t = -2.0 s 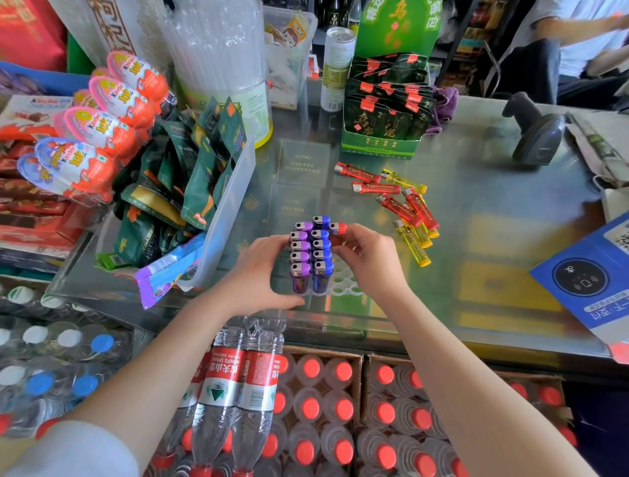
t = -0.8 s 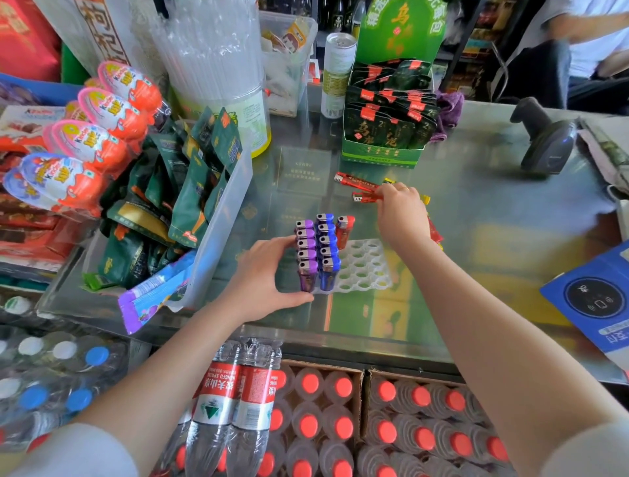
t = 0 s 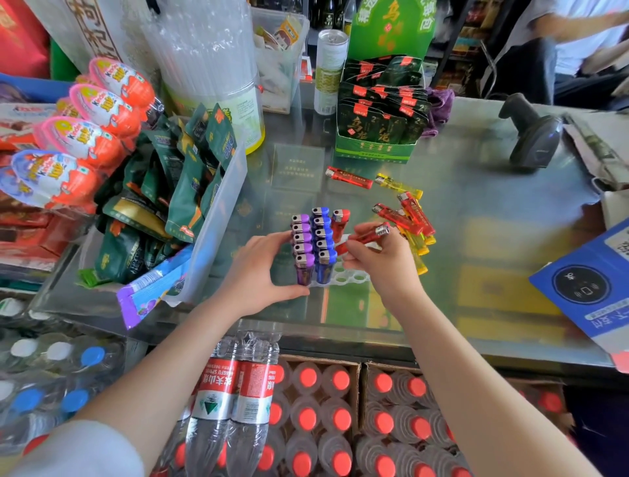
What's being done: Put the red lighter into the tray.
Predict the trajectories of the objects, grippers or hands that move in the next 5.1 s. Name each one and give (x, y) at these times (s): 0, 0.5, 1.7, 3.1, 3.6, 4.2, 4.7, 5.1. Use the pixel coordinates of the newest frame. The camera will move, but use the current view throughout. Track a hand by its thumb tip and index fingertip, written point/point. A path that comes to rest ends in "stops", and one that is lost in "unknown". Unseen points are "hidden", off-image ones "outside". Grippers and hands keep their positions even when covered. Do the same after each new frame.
clear plastic lighter tray: (336, 266) (330, 270) (337, 268) (328, 268) (331, 266) (357, 255) (348, 259) (345, 260)
red lighter: (364, 238) (343, 228) (353, 219) stops
red lighter: (395, 217) (395, 217) (358, 244) (343, 232) (342, 229) (354, 231) stops
red lighter: (417, 213) (417, 213) (417, 213) (417, 213) (417, 213) (413, 207) (374, 245) (365, 244)
left hand: (312, 290)/(300, 237) (312, 288)/(301, 237) (311, 289)/(301, 237) (313, 289)/(301, 242) (310, 285)/(301, 243) (322, 278)/(314, 221) stops
right hand: (349, 243)/(354, 233) (335, 240)/(341, 235) (356, 246)/(357, 246) (339, 245)/(348, 208) (334, 246)/(344, 241) (421, 217)/(421, 207) (353, 259)/(368, 257) (347, 256)/(359, 253)

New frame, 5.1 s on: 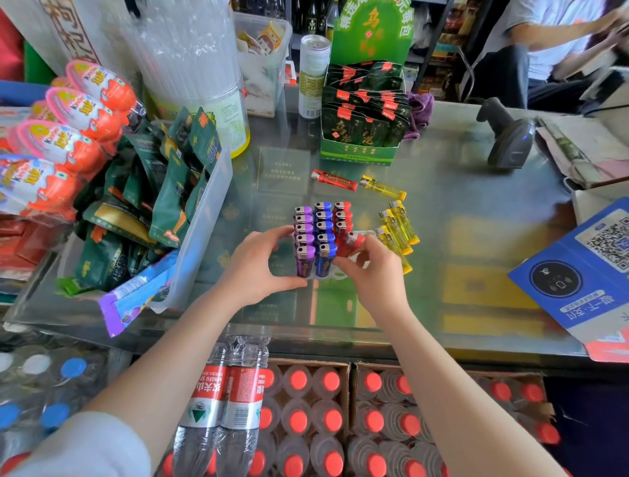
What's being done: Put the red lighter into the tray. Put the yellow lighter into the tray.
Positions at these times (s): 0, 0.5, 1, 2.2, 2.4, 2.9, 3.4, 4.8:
red lighter: (335, 180) (335, 180) (331, 177) (351, 260) (345, 270) stops
yellow lighter: (395, 251) (395, 251) (395, 251) (395, 251) (395, 251) (395, 251) (389, 244) (358, 223)
right hand: (334, 257)/(345, 254) (332, 261)/(345, 249) (348, 178)/(341, 172) (346, 270)/(352, 264) (339, 280)/(340, 271) (340, 279)/(347, 277) (397, 254)/(393, 246) (353, 239)/(355, 233)

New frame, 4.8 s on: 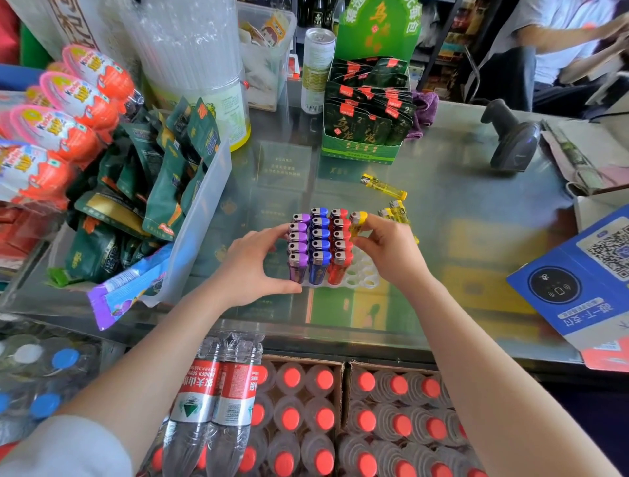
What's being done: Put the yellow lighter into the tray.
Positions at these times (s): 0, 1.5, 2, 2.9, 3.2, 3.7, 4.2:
yellow lighter: (387, 214) (388, 252) (363, 239) (367, 234) stops
yellow lighter: (400, 212) (400, 212) (400, 212) (392, 216) (371, 244) (368, 245) (359, 241)
left hand: (305, 286)/(301, 225) (304, 290)/(295, 234) (305, 292)/(294, 242) (306, 289)/(297, 239) stops
right hand: (352, 238)/(353, 232) (362, 252)/(368, 255) (353, 244)/(361, 246) (397, 226)/(401, 218) (361, 258)/(369, 256) (358, 254)/(370, 251) (361, 261)/(364, 256)

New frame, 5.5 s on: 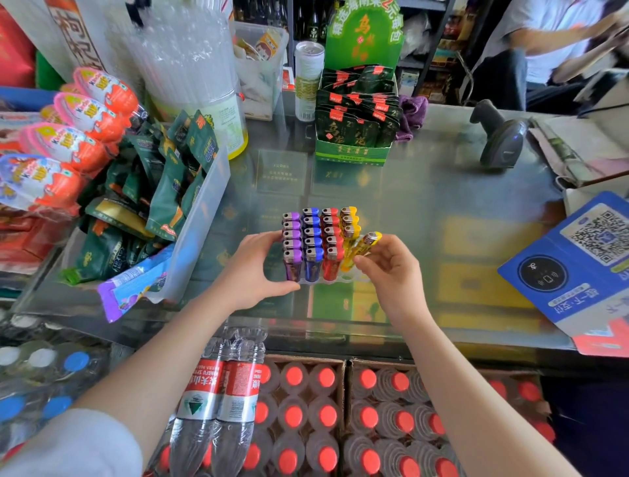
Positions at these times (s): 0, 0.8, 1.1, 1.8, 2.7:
clear plastic lighter tray: (328, 264) (329, 264) (331, 263) (305, 217) (283, 164)
red lighter: (330, 212) (330, 212) (330, 212) (307, 171) (289, 122)
red lighter: (331, 221) (331, 221) (331, 221) (306, 178) (287, 128)
red lighter: (332, 231) (332, 231) (332, 231) (305, 187) (285, 134)
red lighter: (333, 242) (333, 242) (333, 242) (303, 195) (282, 138)
red lighter: (332, 264) (332, 264) (332, 264) (302, 213) (280, 157)
yellow lighter: (348, 212) (348, 212) (348, 212) (325, 168) (300, 117)
yellow lighter: (350, 222) (350, 222) (350, 222) (324, 175) (298, 122)
yellow lighter: (351, 234) (351, 234) (351, 234) (322, 190) (299, 137)
yellow lighter: (362, 247) (353, 249) (350, 253) (321, 208) (295, 155)
left hand: (300, 282)/(295, 236) (301, 282)/(297, 239) (301, 280)/(301, 246) (274, 226)/(268, 213) (270, 201)/(251, 171)
right hand: (353, 260)/(362, 248) (346, 261)/(356, 259) (344, 269)/(358, 256) (322, 233)/(336, 217) (299, 180)/(313, 166)

